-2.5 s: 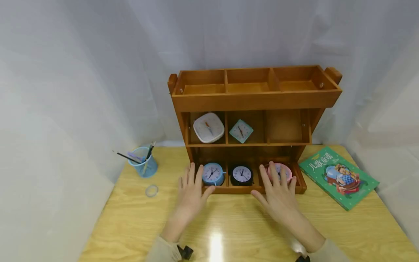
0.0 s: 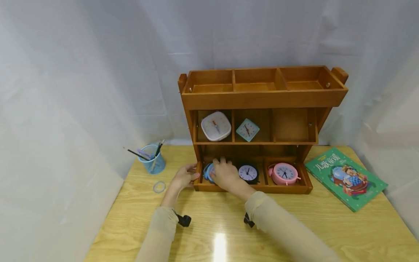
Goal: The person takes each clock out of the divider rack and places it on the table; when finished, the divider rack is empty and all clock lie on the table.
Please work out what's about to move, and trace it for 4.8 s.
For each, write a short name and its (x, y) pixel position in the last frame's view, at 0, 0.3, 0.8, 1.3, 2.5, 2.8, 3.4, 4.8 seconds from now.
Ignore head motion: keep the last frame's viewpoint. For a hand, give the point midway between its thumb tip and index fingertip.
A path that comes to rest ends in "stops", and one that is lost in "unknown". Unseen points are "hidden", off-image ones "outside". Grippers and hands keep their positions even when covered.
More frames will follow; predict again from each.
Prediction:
light blue twin-bell alarm clock: (212, 172) (212, 172) (213, 173) (214, 174) (222, 169) (224, 176) (219, 201) (214, 216)
right hand: (207, 167) (207, 166) (204, 165) (206, 166) (223, 161) (225, 167) (216, 191) (209, 205)

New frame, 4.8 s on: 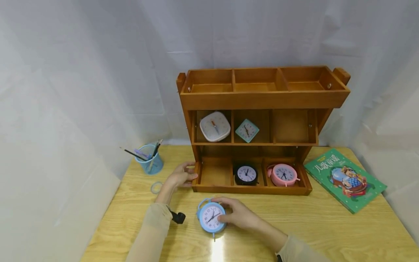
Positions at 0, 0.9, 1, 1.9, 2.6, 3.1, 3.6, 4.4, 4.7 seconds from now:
right hand: (208, 207) (214, 212) (216, 211) (236, 177) (234, 170) (234, 169) (236, 170) (237, 167) (238, 166)

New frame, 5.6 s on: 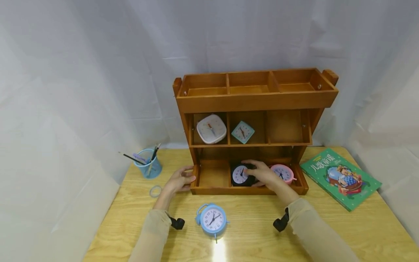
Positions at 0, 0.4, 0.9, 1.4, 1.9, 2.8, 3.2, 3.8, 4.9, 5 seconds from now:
black twin-bell alarm clock: (241, 175) (243, 171) (244, 168) (245, 170) (247, 180) (250, 217) (249, 221) stops
right hand: (237, 165) (240, 161) (243, 158) (244, 160) (244, 168) (244, 203) (242, 206) (241, 207) (252, 195) (253, 194)

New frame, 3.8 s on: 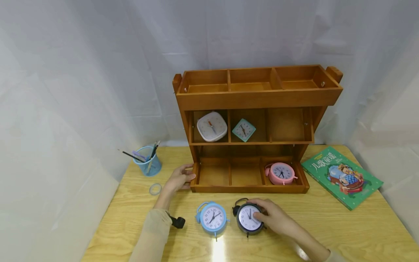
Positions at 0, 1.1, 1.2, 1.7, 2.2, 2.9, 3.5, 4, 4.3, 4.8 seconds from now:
right hand: (242, 205) (252, 194) (254, 193) (263, 178) (265, 164) stops

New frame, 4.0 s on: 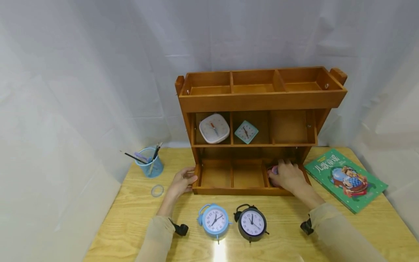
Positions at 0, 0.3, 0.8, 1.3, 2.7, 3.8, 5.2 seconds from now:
pink twin-bell alarm clock: (277, 172) (278, 175) (279, 176) (279, 176) (280, 175) (283, 176) (293, 220)
right hand: (266, 168) (268, 169) (267, 168) (269, 167) (274, 166) (281, 165) (285, 207)

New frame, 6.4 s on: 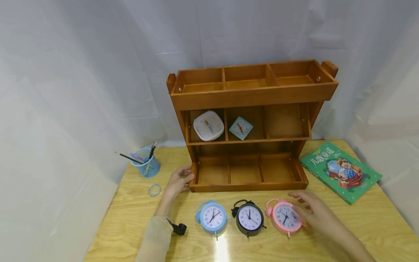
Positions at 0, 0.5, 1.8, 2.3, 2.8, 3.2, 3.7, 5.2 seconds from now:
right hand: (282, 199) (267, 182) (226, 125) (227, 126) (230, 128) (231, 127) (230, 128) (238, 115)

